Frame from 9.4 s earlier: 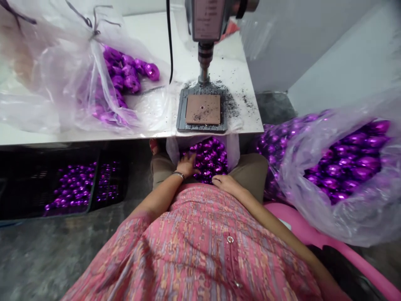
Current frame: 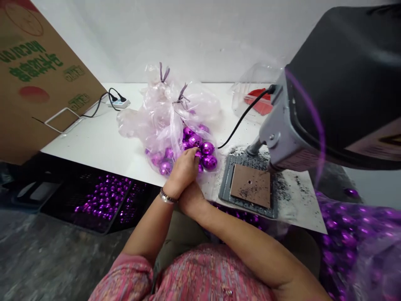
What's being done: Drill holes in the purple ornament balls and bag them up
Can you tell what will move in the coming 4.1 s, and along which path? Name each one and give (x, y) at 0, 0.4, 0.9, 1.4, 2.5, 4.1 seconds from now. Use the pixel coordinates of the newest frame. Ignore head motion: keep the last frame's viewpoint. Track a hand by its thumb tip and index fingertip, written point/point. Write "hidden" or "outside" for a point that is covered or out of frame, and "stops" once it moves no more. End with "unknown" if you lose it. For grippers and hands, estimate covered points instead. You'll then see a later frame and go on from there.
purple ornament ball: (210, 162) (216, 163) (243, 215) (245, 180) (256, 178) (256, 179)
left hand: (194, 155)/(197, 147) (212, 169)/(211, 155) (244, 224)/(238, 193) (249, 184)/(239, 169) (256, 188)/(255, 163) (259, 188)/(255, 172)
right hand: (172, 190)/(168, 179) (212, 227)/(204, 221) (249, 223)/(248, 198) (280, 209)/(269, 200) (256, 180)/(253, 167) unknown

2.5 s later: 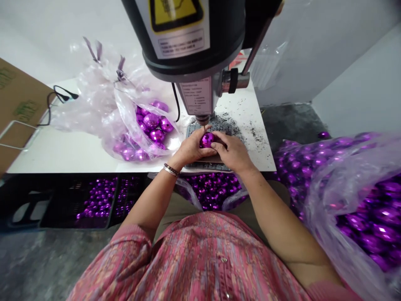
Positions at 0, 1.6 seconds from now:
left hand: (213, 150)/(210, 127) (215, 149)/(212, 135)

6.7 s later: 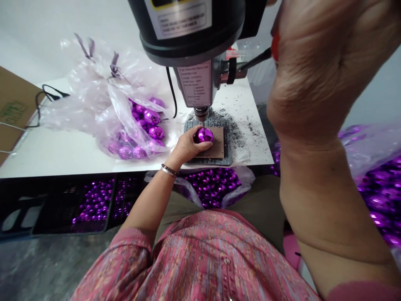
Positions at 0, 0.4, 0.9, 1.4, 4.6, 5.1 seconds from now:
drill press lever with red knob: (264, 56) (257, 68) (249, 90) (248, 101) hidden hidden

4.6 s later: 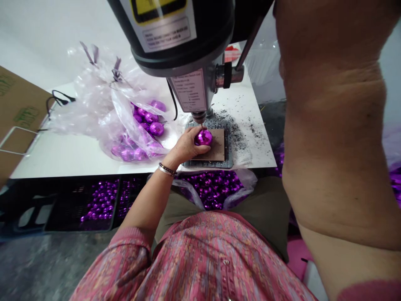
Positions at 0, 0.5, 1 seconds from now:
left hand: (206, 148)/(206, 128) (214, 144)/(208, 137) (213, 145)/(209, 137)

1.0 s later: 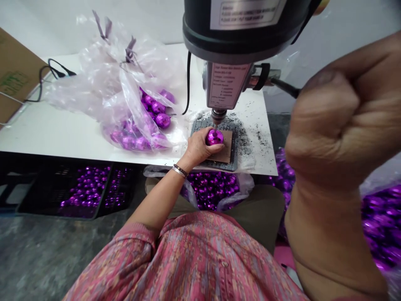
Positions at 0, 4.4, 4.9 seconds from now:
left hand: (220, 145)/(216, 136) (207, 146)/(209, 129) (217, 146)/(216, 129)

